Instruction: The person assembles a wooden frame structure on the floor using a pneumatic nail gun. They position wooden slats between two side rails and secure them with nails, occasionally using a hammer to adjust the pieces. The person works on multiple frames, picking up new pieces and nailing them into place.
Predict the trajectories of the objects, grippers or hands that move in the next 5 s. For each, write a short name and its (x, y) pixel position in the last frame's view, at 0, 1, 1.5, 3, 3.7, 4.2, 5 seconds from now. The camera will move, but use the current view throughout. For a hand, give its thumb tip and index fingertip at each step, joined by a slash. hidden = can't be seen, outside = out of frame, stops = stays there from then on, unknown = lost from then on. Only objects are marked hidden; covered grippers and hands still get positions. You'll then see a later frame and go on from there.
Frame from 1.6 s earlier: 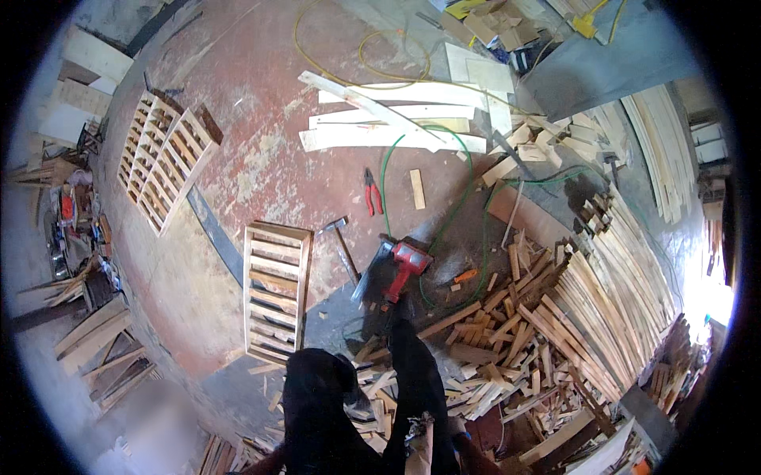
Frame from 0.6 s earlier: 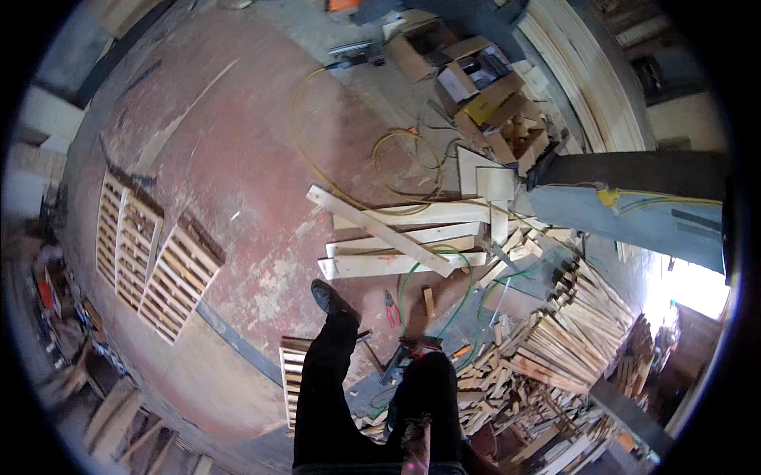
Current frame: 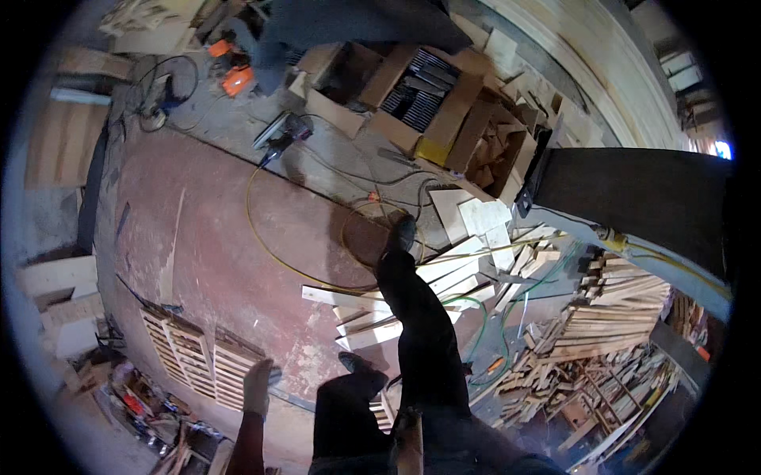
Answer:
strip of metal staples: hidden (438, 82) (385, 88) (516, 383) outside outside outside
left hand: (268, 366)/(271, 362) (427, 83)/(428, 74) (378, 92)/(372, 90) (517, 386)/(515, 375) outside outside outside
right hand: (437, 376)/(435, 378) (256, 332)/(245, 338) (227, 323)/(216, 322) (309, 378)/(304, 365) (360, 459)/(356, 452) (404, 468)/(400, 463) outside

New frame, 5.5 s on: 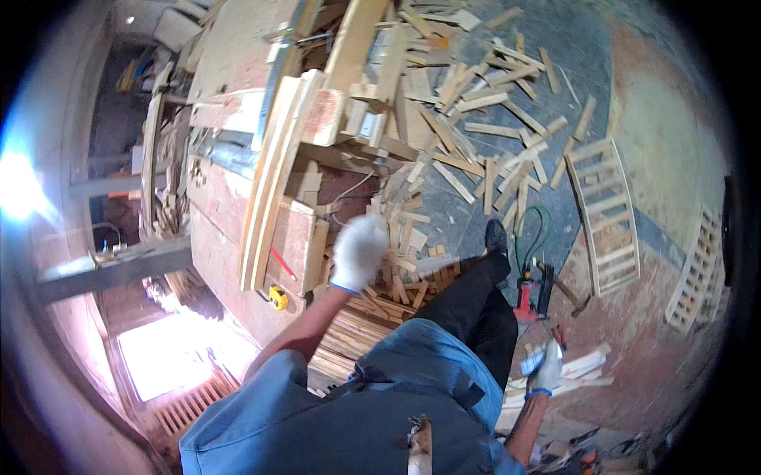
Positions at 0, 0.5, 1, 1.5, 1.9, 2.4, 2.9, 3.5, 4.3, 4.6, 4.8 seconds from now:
strip of metal staples: (534, 360) (549, 371) (543, 377) (545, 368) (545, 368) (547, 371) (533, 373) (492, 389) (483, 329) (479, 327) (477, 326)
bundle of long wooden slats: (269, 178) (281, 179) (282, 174) (287, 174) (291, 171) (327, 188) (422, 233) (535, 223) (547, 257) (537, 259) (544, 238)
left hand: (379, 238)/(380, 225) (286, 213)/(261, 200) (282, 206)/(264, 197) (285, 203)/(267, 195) (288, 206)/(271, 198) (320, 221)/(298, 206) (403, 257)/(414, 254) (524, 243)/(518, 222) (530, 253)/(543, 241) (516, 261)/(535, 242) (526, 240)/(539, 221)
right hand: (559, 340)/(548, 346) (566, 349)/(558, 356) (559, 356)/(551, 365) (562, 344)/(557, 351) (560, 345)/(555, 353) (563, 348)/(556, 355) (546, 355)/(541, 361) (509, 379)/(503, 382) (493, 318)/(485, 316) (458, 315)/(449, 317) (468, 320)/(459, 319)

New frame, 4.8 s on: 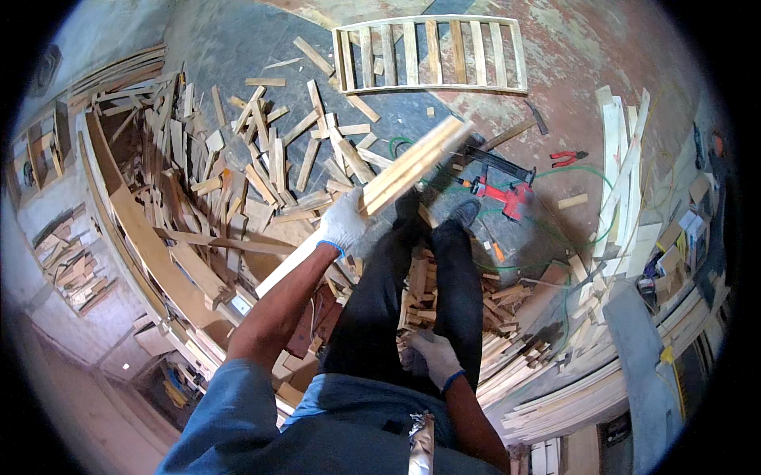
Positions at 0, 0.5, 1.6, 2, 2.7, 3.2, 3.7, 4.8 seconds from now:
red pneumatic nail gun: (503, 190) (503, 190) (503, 190) (503, 190) (503, 190) (503, 190) (503, 190) (552, 192)
strip of metal staples: (418, 334) (404, 343) (459, 402) (464, 387) (406, 433) (498, 359) (497, 197) (510, 118)
bundle of long wooden slats: (366, 202) (303, 181) (347, 167) (347, 167) (347, 167) (347, 167) (347, 167) hidden
left hand: (371, 218)/(358, 192) (308, 199)/(294, 194) (362, 382)/(357, 377) (345, 363)/(338, 358) (286, 361)/(278, 356) (413, 383)/(410, 374) (464, 201)/(463, 197) (513, 126)/(511, 125)
right hand: (411, 337)/(407, 343) (402, 321)/(399, 332) (449, 405)/(460, 403) (453, 390)/(466, 382) (393, 438)/(398, 434) (510, 341)/(501, 345) (494, 183)/(490, 189) (548, 199)/(543, 198)

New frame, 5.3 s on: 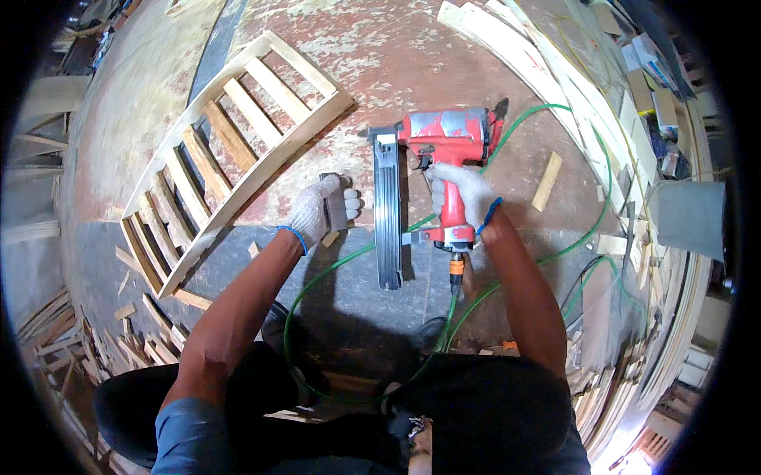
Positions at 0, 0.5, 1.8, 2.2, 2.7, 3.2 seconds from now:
red pneumatic nail gun: (438, 166) (438, 147) (439, 157) (438, 156) (425, 156) (419, 155)
strip of metal staples: (335, 203) (389, 184) (421, 264) (408, 268) stops
left hand: (339, 174)/(351, 182) (391, 148)/(402, 154) (391, 135)/(382, 131) (392, 173)/(379, 168) (381, 275)/(387, 254) (387, 271)/(389, 252)
right hand: (440, 169)/(438, 178) (438, 177)/(437, 178) (414, 250)/(410, 255) (408, 253)/(402, 263) (408, 257)/(407, 266) (411, 262)/(408, 267)

